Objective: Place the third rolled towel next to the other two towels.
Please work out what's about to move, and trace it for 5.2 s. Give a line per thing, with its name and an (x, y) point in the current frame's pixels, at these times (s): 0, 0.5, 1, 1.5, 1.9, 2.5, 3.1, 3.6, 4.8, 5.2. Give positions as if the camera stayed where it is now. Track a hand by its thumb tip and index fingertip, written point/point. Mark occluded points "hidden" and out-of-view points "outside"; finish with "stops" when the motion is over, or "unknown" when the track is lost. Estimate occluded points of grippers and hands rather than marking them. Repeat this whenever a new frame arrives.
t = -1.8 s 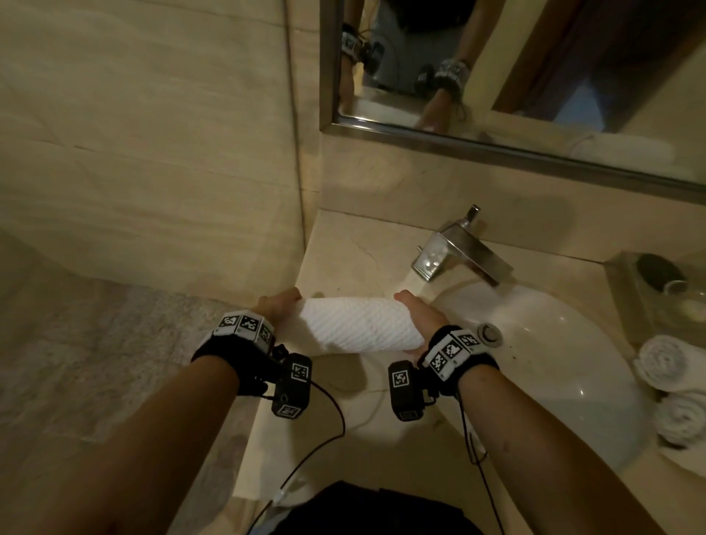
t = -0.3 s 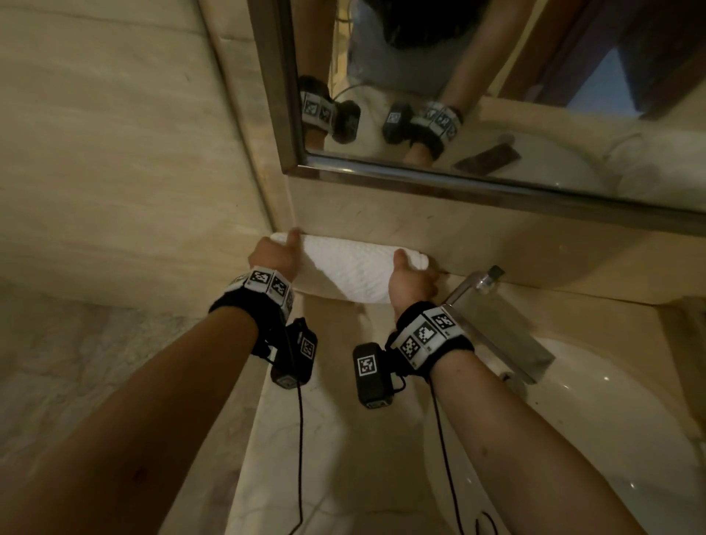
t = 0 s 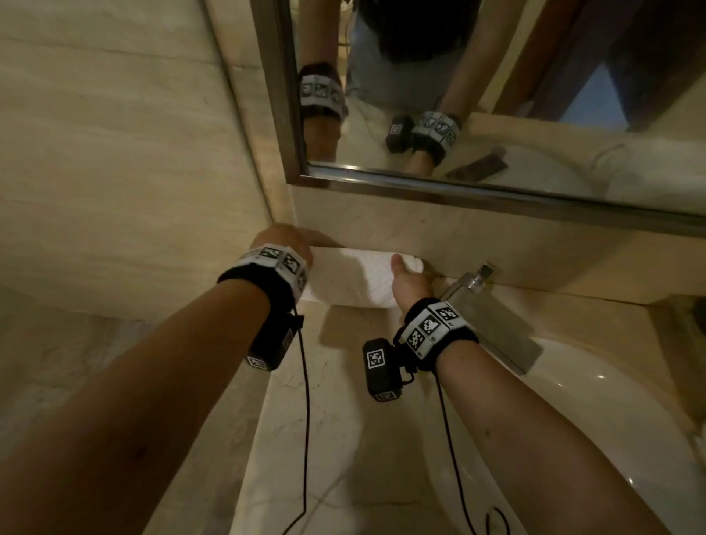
left hand: (299, 238)/(291, 239) (345, 294)/(331, 289) (334, 297)/(315, 293) (308, 241)/(304, 280) (305, 239)/(298, 267) (325, 300)/(316, 308) (653, 514)/(627, 511) outside outside outside
right hand: (392, 251)/(422, 273) (387, 254)/(415, 277) (375, 296)/(375, 304) (382, 251)/(378, 283) (388, 245)/(391, 275) (396, 307)/(412, 314) outside outside outside outside

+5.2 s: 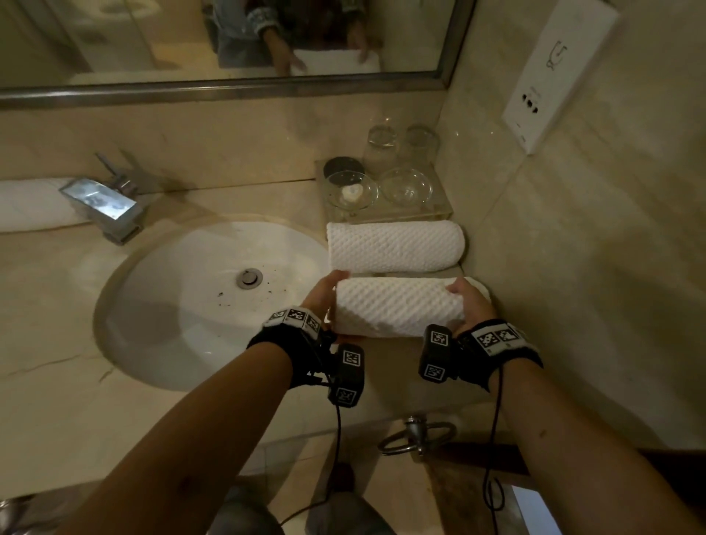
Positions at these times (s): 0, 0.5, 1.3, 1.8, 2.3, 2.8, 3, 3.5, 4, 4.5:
rolled white towel: (404, 306) (348, 315) (77, 285) (67, 252) (65, 249) (44, 249) (43, 245) (27, 242) (20, 236) (20, 236)
left hand: (355, 273)/(354, 295) (283, 292)/(287, 306) outside outside outside outside/(0, 237) outside outside (143, 250)/(133, 272) (346, 218)/(325, 247)
right hand: (438, 290)/(439, 301) (388, 281)/(381, 296) (72, 245)/(76, 262) (24, 204)/(79, 224) (65, 208)/(105, 230) (31, 206)/(78, 237) (33, 208)/(58, 227) (40, 217)/(90, 241) (199, 261)/(190, 255) (407, 239)/(405, 257)

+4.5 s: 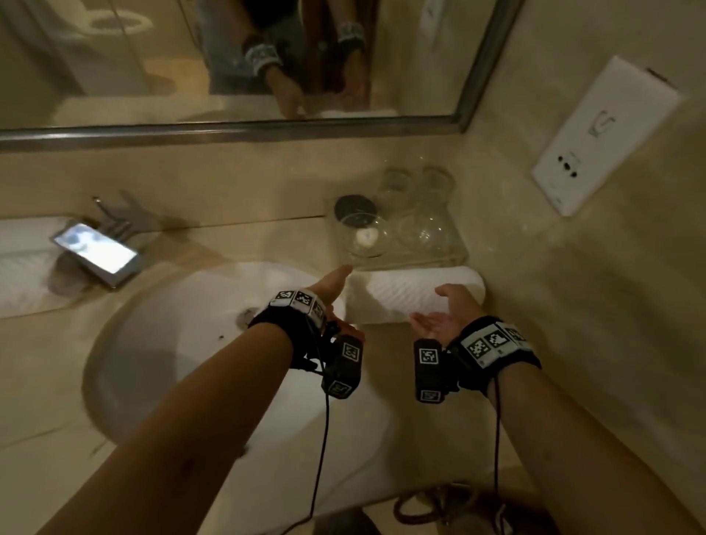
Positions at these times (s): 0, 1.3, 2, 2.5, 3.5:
rolled white towel: (413, 293) (273, 309) (28, 335) (29, 345) (20, 338)
left hand: (365, 269)/(337, 292) (179, 301)/(184, 319) outside outside outside
right hand: (429, 292)/(425, 308) (293, 294)/(290, 301) outside outside/(11, 328) outside/(17, 327)

